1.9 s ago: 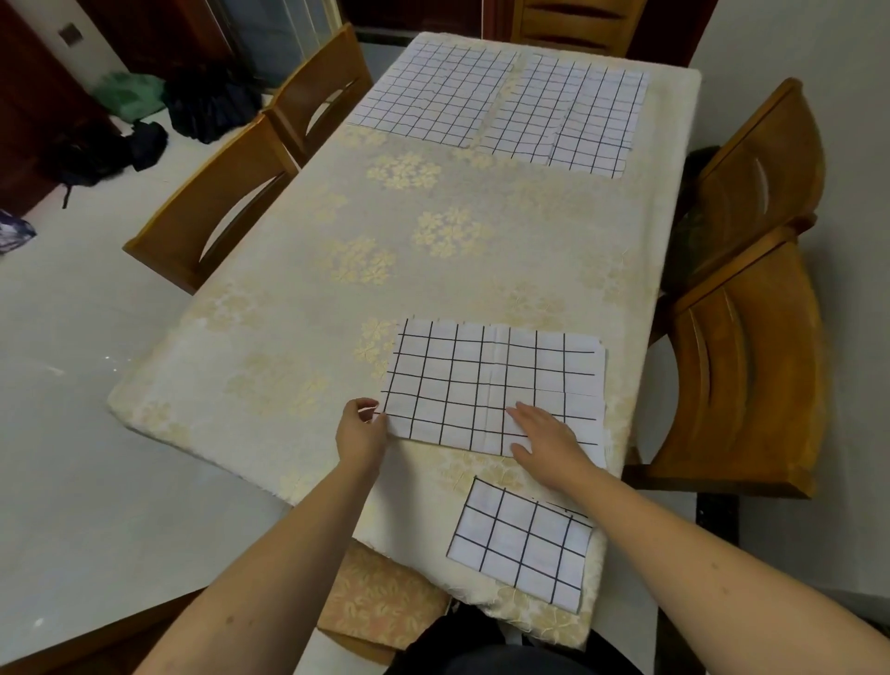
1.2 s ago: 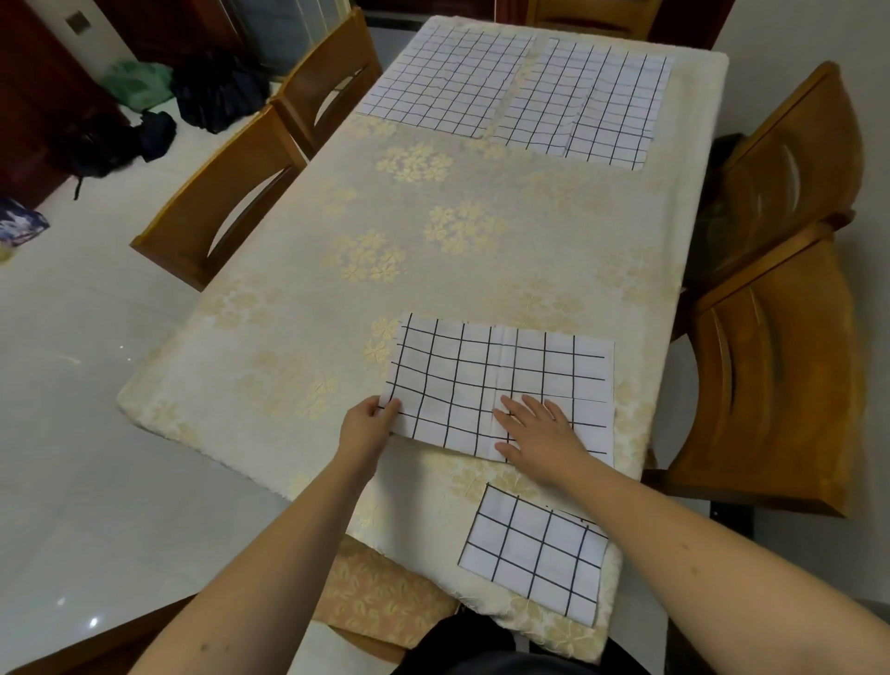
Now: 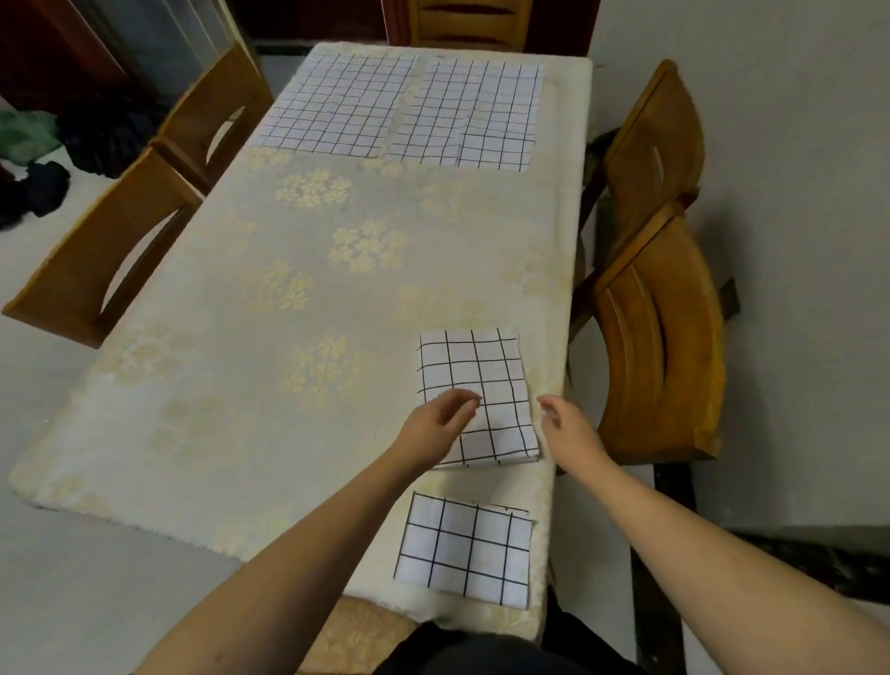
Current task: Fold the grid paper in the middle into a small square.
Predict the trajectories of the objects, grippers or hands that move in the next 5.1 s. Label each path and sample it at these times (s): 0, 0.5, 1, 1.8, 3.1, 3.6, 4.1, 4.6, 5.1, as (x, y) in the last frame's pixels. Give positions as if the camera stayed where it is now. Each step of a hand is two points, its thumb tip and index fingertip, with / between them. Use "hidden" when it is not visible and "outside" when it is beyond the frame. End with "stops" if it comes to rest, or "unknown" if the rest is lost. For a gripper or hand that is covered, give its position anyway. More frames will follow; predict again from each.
left hand: (473, 403)/(478, 400) (452, 421)/(446, 388) (421, 392)/(415, 378) (424, 385)/(418, 379) (409, 433)/(418, 414) (431, 409)/(430, 376) (443, 413)/(446, 381) (406, 393)/(391, 383) (412, 398)/(409, 406)
right hand: (542, 415)/(536, 397) (496, 411)/(495, 380) (518, 389)/(519, 374) (512, 383)/(517, 393) (533, 429)/(517, 418) (474, 428)/(471, 393) (469, 409)/(468, 373) (515, 393)/(526, 375) (504, 404)/(513, 419)

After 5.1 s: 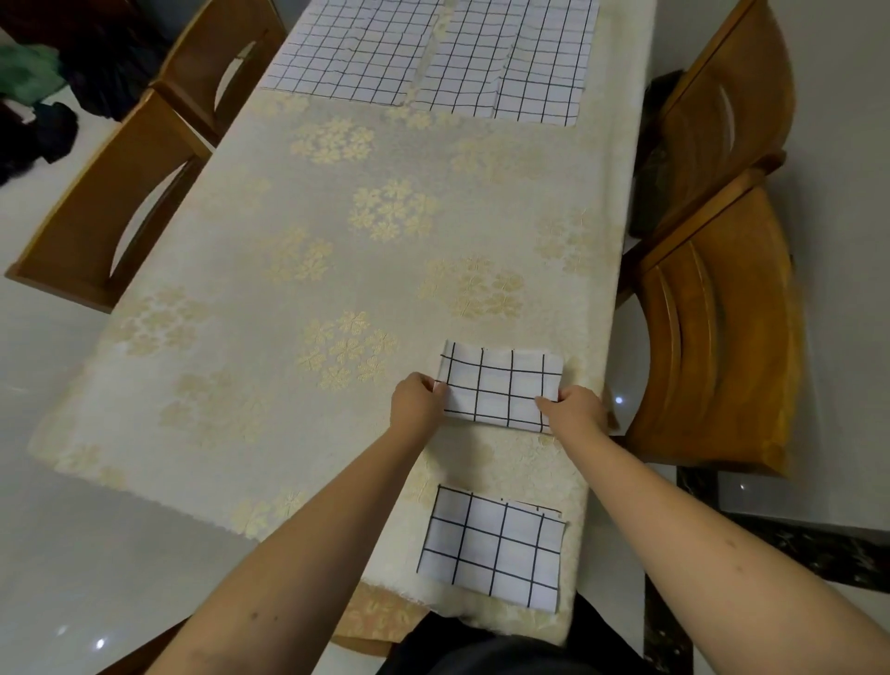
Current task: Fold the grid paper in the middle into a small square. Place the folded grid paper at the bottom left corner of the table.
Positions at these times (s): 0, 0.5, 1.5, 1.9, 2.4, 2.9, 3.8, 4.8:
white grid paper sheet: (499, 387) (502, 411) (497, 551) (495, 554) (499, 560) (500, 544) (493, 547) (493, 547)
left hand: (438, 384)/(435, 392) (440, 410)/(429, 375) (442, 508)/(433, 487) (434, 508)/(425, 484) (433, 528)/(439, 499) (466, 564)/(466, 514) (426, 535)/(410, 494) outside
right hand: (538, 395)/(548, 411) (540, 428)/(548, 407) (552, 555)/(569, 570) (550, 557)/(559, 568) (553, 550)/(555, 555) (494, 578)/(504, 523) (519, 545)/(529, 489) outside

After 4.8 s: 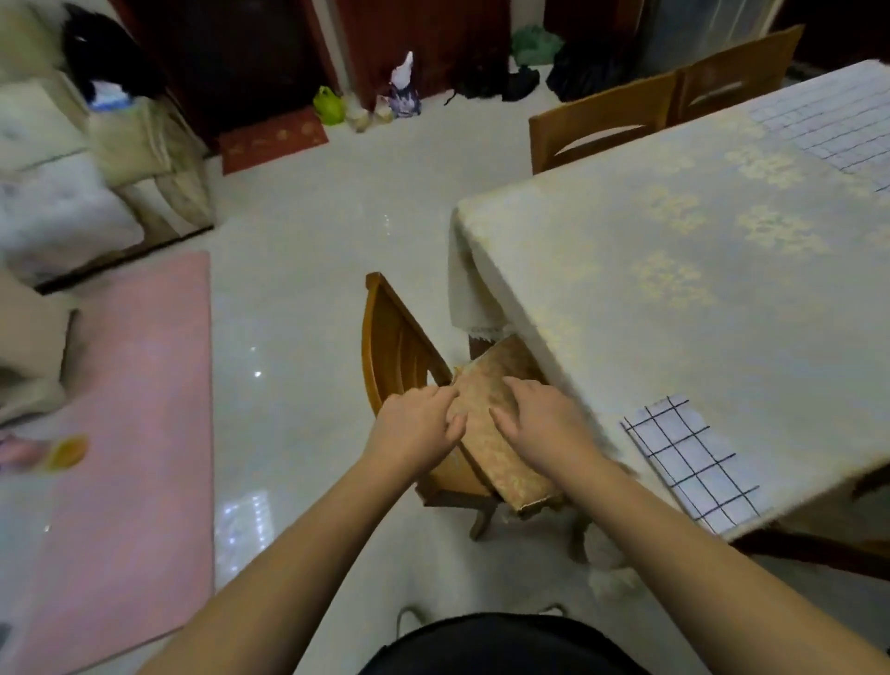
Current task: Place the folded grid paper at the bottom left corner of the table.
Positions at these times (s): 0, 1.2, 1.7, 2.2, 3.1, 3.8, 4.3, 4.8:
left hand: (471, 404)/(463, 386) (207, 310)/(207, 297) (252, 224)/(252, 210) (288, 145)/(295, 141) (424, 37)/(432, 34) (534, 11)/(546, 20) outside/(638, 2) outside
right hand: (491, 399)/(503, 374) (233, 299)/(256, 281) (264, 212)/(286, 204) (298, 142)/(323, 143) (439, 42)/(460, 42) (544, 15)/(565, 16) outside/(653, 6) outside

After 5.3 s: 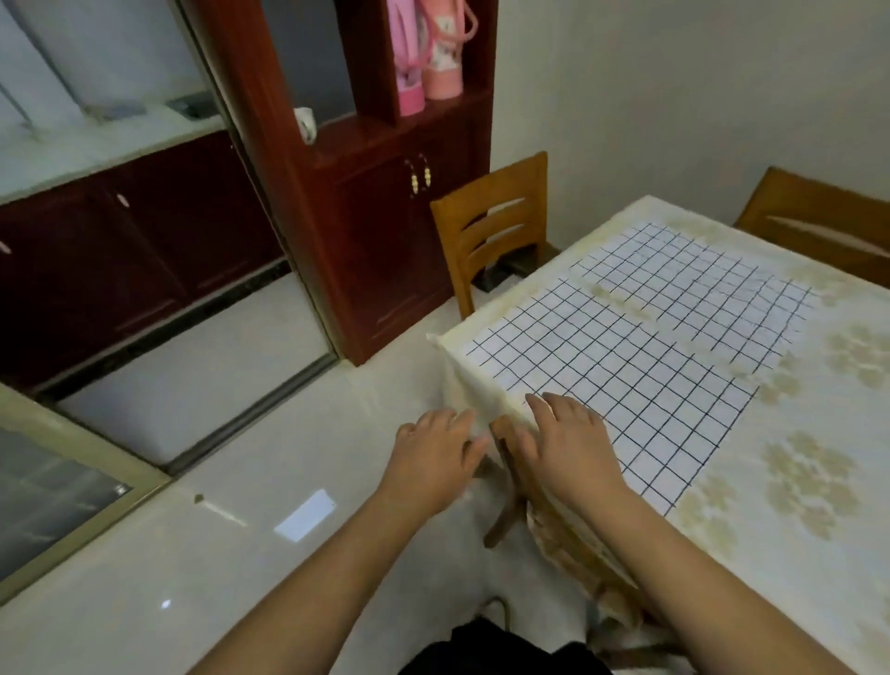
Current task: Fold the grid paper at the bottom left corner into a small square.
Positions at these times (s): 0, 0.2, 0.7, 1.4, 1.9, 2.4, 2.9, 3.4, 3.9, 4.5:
white grid paper sheet: (612, 383) (612, 383) (612, 383) (612, 383) (612, 383) (597, 374) (595, 378) (602, 365) (604, 358) (605, 340)
left hand: (483, 435)/(471, 410) (496, 379)/(490, 363) (530, 343)/(536, 335) (546, 353)/(560, 352) (548, 347)/(564, 340) (527, 327)/(535, 320) (523, 316)/(511, 322) (528, 304)/(520, 304) (520, 301)/(527, 296) (529, 272)/(538, 265)
right hand: (518, 429)/(531, 401) (528, 379)/(543, 363) (541, 361)/(562, 351) (579, 377)/(602, 370) (625, 413)/(644, 407) (678, 435)/(693, 431) (699, 439)/(703, 457) (709, 415)/(729, 427) (722, 417)/(726, 411) (741, 401)/(748, 399)

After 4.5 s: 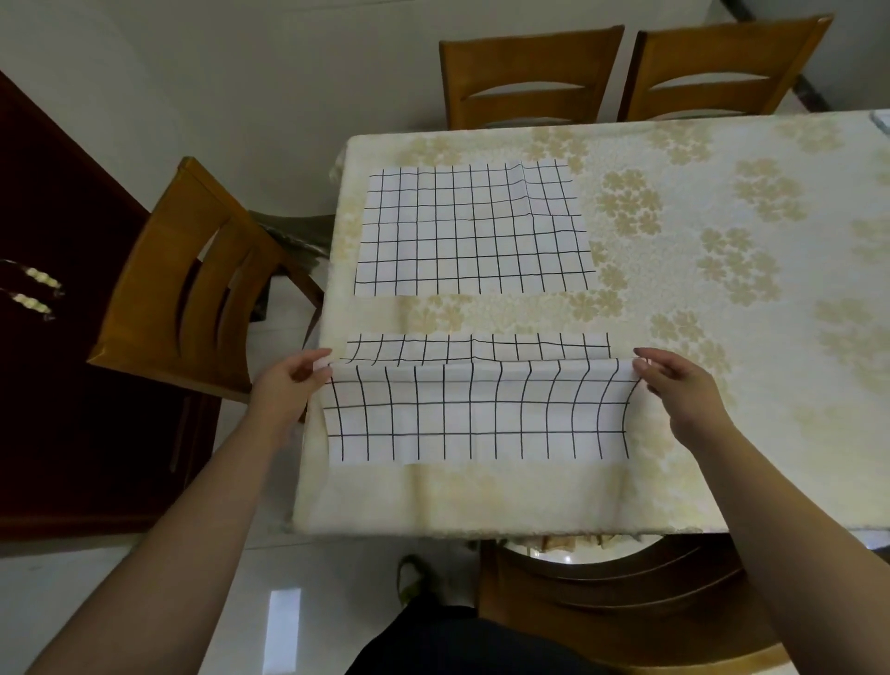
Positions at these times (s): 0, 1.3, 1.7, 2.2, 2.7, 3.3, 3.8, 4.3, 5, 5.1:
white grid paper sheet: (480, 390) (469, 410) (467, 413) (468, 410) (469, 411) (466, 412) (477, 412) (478, 415) stops
left hand: (330, 370)/(331, 350) (327, 433)/(319, 420) (327, 450)/(313, 433) (320, 449)/(311, 436) (318, 451)/(315, 435) (325, 444)/(316, 431) (339, 419)/(336, 412) (345, 408)/(343, 400) (364, 425)/(367, 423) (371, 427)/(374, 425)
right hand: (636, 363)/(635, 351) (609, 431)/(616, 434) (612, 434)/(618, 440) (468, 477)/(474, 442) (460, 494)/(470, 458) (552, 478)/(583, 442) (447, 489)/(456, 442) (444, 499)/(440, 464) (453, 502)/(451, 459) (456, 501)/(454, 459)

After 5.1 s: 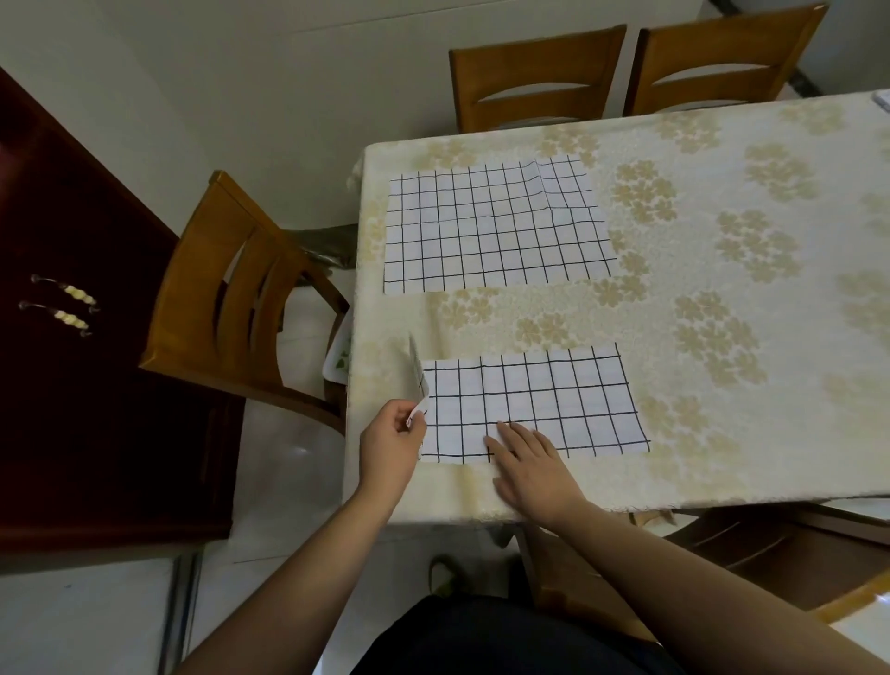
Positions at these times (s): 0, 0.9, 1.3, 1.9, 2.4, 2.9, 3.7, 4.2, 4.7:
white grid paper sheet: (521, 404) (488, 388) (491, 375) (482, 338) (497, 381) (472, 413) (474, 427) (492, 445) (494, 445)
left hand: (418, 413)/(421, 412) (379, 362)/(380, 349) (367, 415)/(367, 408) (471, 304)/(491, 332) (439, 388)/(445, 395) (425, 452)/(411, 431) (400, 412)/(396, 389) (446, 400)/(452, 405) (442, 409)/(445, 402)
right hand: (500, 485)/(494, 445) (503, 427)/(490, 393) (538, 377)/(525, 350) (485, 366)/(483, 339) (530, 439)/(516, 416) (514, 481)/(508, 434) (522, 410)/(499, 396) (535, 422)/(520, 406) (541, 417)/(534, 409)

